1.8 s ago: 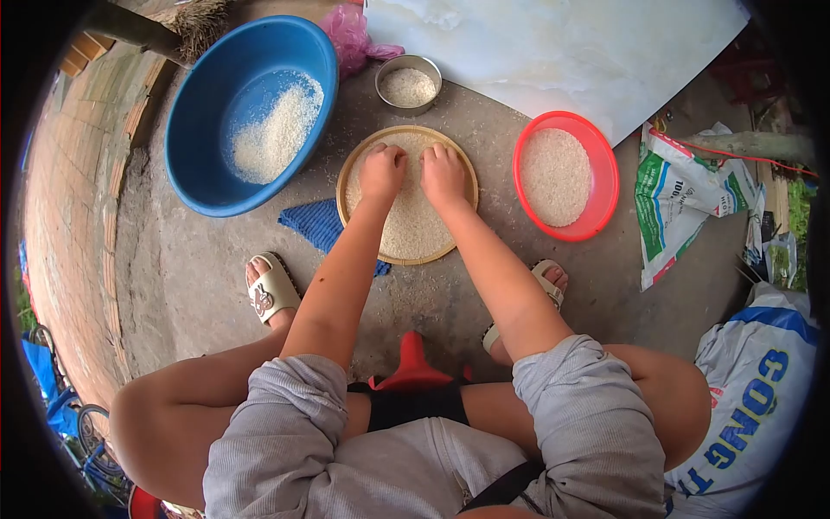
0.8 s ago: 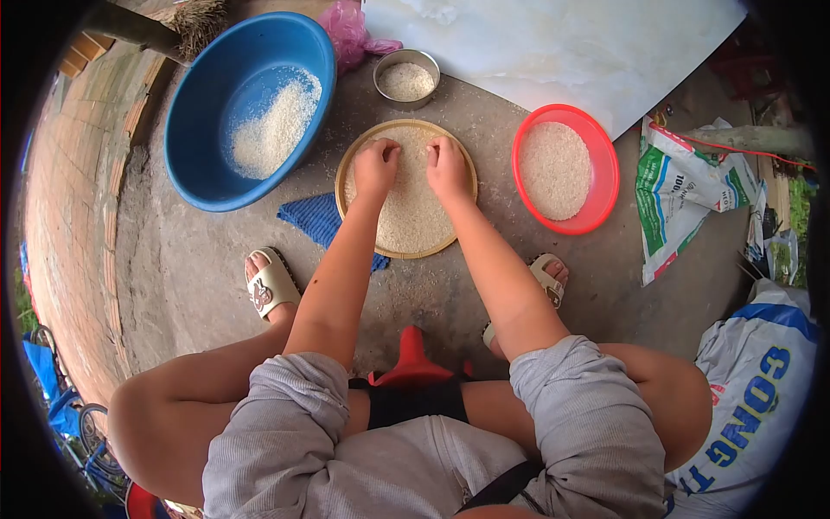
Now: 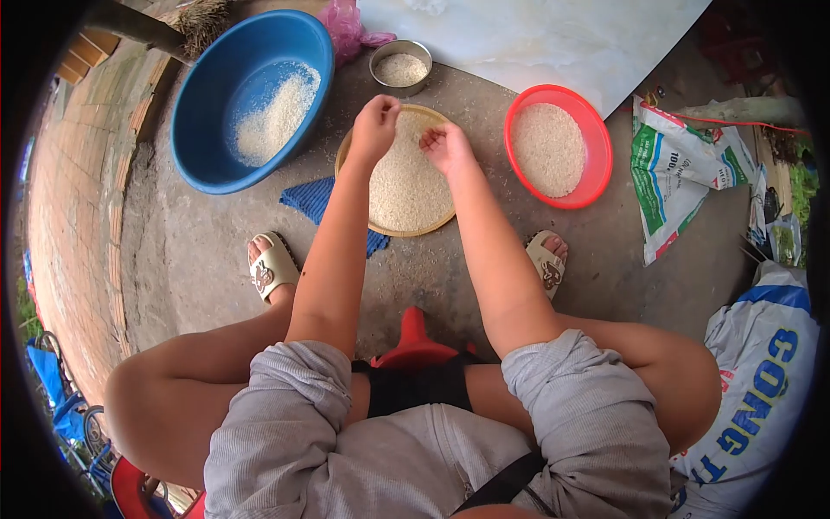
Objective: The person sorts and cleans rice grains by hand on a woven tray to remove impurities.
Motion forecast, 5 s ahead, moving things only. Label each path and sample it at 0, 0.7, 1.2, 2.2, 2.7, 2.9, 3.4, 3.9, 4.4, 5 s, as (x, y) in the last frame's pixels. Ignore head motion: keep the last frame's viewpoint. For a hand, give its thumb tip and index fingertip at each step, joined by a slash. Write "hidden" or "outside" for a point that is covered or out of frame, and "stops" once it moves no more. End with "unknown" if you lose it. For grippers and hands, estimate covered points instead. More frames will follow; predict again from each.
left hand: (394, 108)/(390, 104) (408, 174)/(406, 169) (413, 177)/(409, 175) (380, 137)/(386, 153) (390, 150)/(392, 158) (408, 161)/(408, 160) (407, 218)/(406, 212) (411, 207)/(409, 202) (406, 197)/(402, 193) (402, 185)/(401, 179)
right hand: (437, 126)/(435, 128) (463, 162)/(459, 170) (438, 179)/(443, 176) (441, 142)/(444, 163) (420, 147)/(413, 149) (416, 147)/(405, 149) (464, 155)/(451, 158) (456, 156)/(441, 158) (454, 156)/(438, 157) (436, 149)/(423, 154)

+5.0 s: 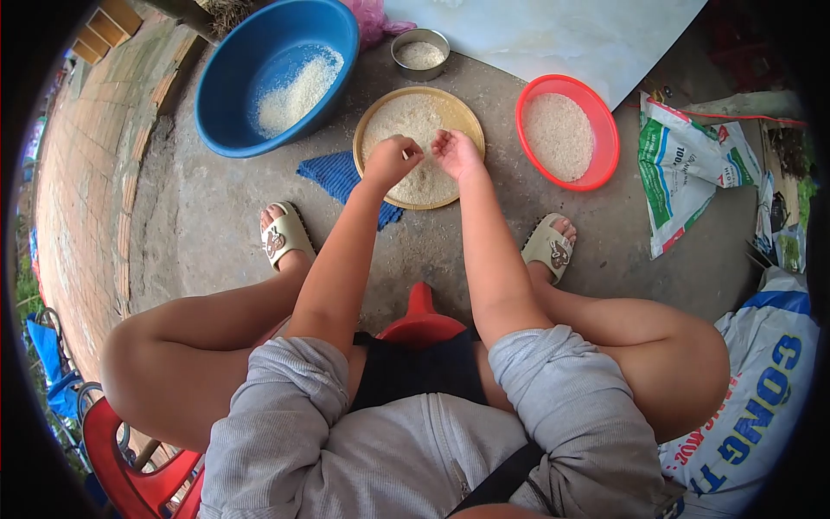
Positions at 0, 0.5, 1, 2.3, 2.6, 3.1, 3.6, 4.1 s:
left hand: (418, 156)/(416, 152) (424, 180)/(422, 174) (419, 169)/(415, 168) (421, 176)/(420, 175) (415, 162)/(412, 157) (398, 180)/(393, 175) (400, 194)/(392, 188) (411, 196)/(408, 192)
right hand: (451, 128)/(438, 132) (456, 132)/(442, 137) (456, 134)/(442, 138) (455, 138)/(442, 141) (452, 138)/(438, 141) (444, 138)/(434, 141) (448, 144)/(439, 146) (450, 145)/(440, 148)

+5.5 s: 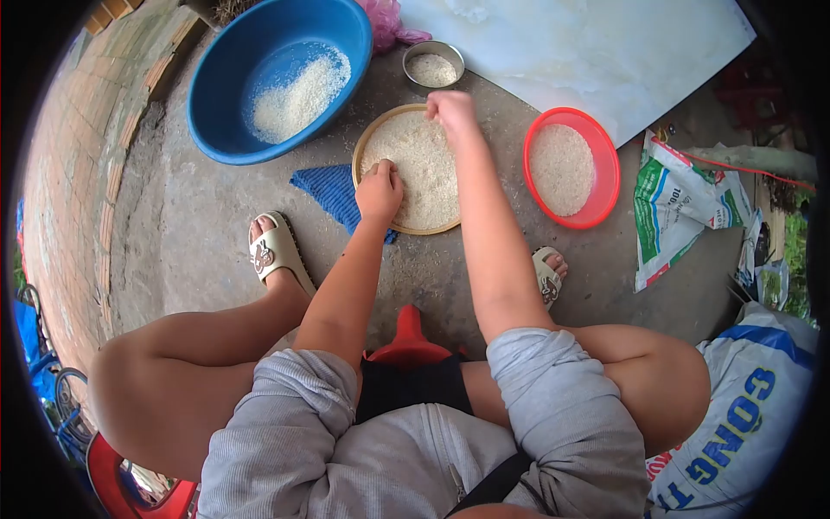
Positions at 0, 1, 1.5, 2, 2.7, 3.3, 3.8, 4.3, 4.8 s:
left hand: (393, 174)/(391, 171) (425, 128)/(425, 125) (430, 119)/(426, 118) (423, 109)/(421, 111) (440, 119)/(433, 116) (443, 118)/(436, 120) (453, 150)/(456, 142) (390, 115)/(389, 112) (414, 198)/(416, 192)
right hand: (431, 95)/(427, 98) (464, 146)/(471, 132) (467, 144)/(476, 132) (476, 136)/(482, 130) (468, 136)/(461, 147) (468, 136)/(459, 146) (462, 131)/(446, 131) (421, 61)/(425, 47) (481, 168)/(500, 147)

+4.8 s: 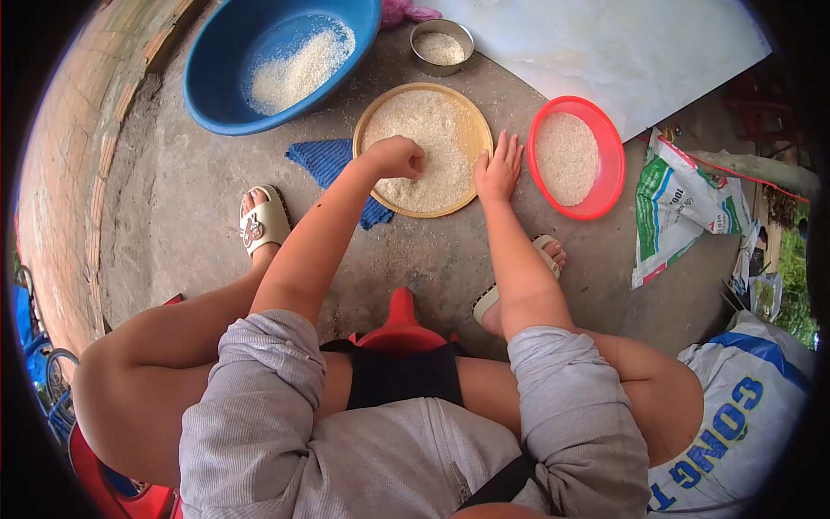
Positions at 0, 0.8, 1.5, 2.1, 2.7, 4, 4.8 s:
left hand: (413, 177)/(416, 171) (398, 203)/(398, 196) (396, 188)/(393, 185) (429, 133)/(423, 131) (423, 121)/(424, 124) (424, 151)/(423, 147) (432, 114)/(431, 110)
right hand: (485, 151)/(506, 131) (471, 189)/(486, 184) (484, 179)/(492, 176) (443, 110)/(416, 117) (446, 108)/(421, 122) (474, 158)/(456, 153) (474, 157)/(456, 154)

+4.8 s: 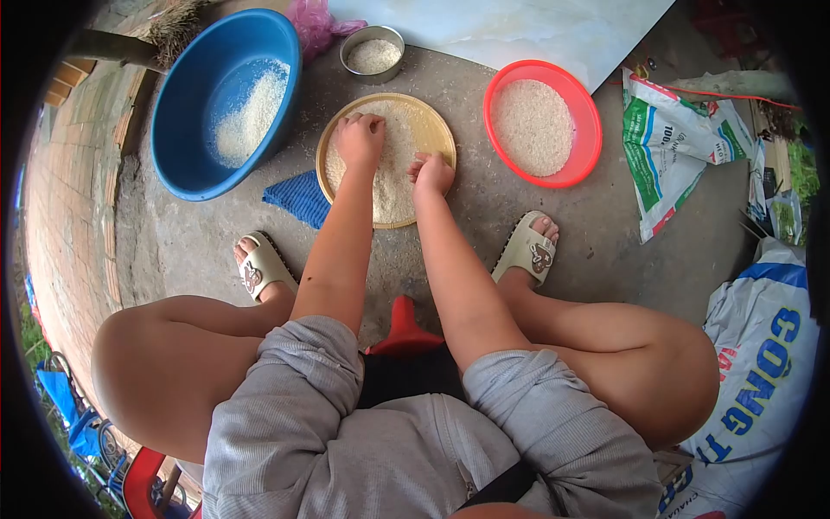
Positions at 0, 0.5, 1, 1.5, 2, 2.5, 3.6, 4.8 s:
left hand: (381, 124)/(379, 120) (395, 127)/(394, 127) (386, 117)/(383, 112) (376, 110)/(374, 108) (376, 112)/(376, 107) (383, 113)/(380, 111) (369, 126)/(369, 122) (400, 165)/(406, 171)
right hand: (435, 154)/(417, 155) (424, 124)/(403, 124) (419, 136)/(403, 136) (420, 136)/(403, 136) (421, 139)/(402, 137) (422, 140)/(402, 138) (438, 147)/(426, 149) (471, 135)/(457, 137)

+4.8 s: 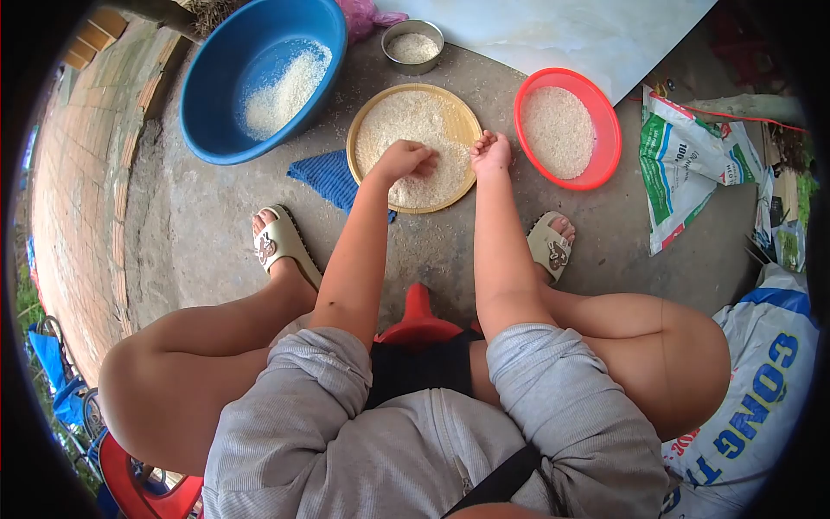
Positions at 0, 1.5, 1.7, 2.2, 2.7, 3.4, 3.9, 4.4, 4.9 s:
left hand: (431, 152)/(436, 159) (414, 158)/(416, 144) (393, 135)/(393, 124) (422, 147)/(425, 143) (384, 110)/(383, 103) (391, 97)/(385, 101) (378, 80)/(383, 84) (398, 77)/(400, 80) (364, 99)/(361, 97)
right hand: (499, 133)/(486, 133) (467, 134)/(447, 148) (472, 130)/(454, 145) (452, 118)/(437, 134) (439, 121)/(433, 136) (436, 118)/(434, 136) (454, 115)/(438, 129) (446, 88)/(439, 99) (428, 31)/(437, 30)

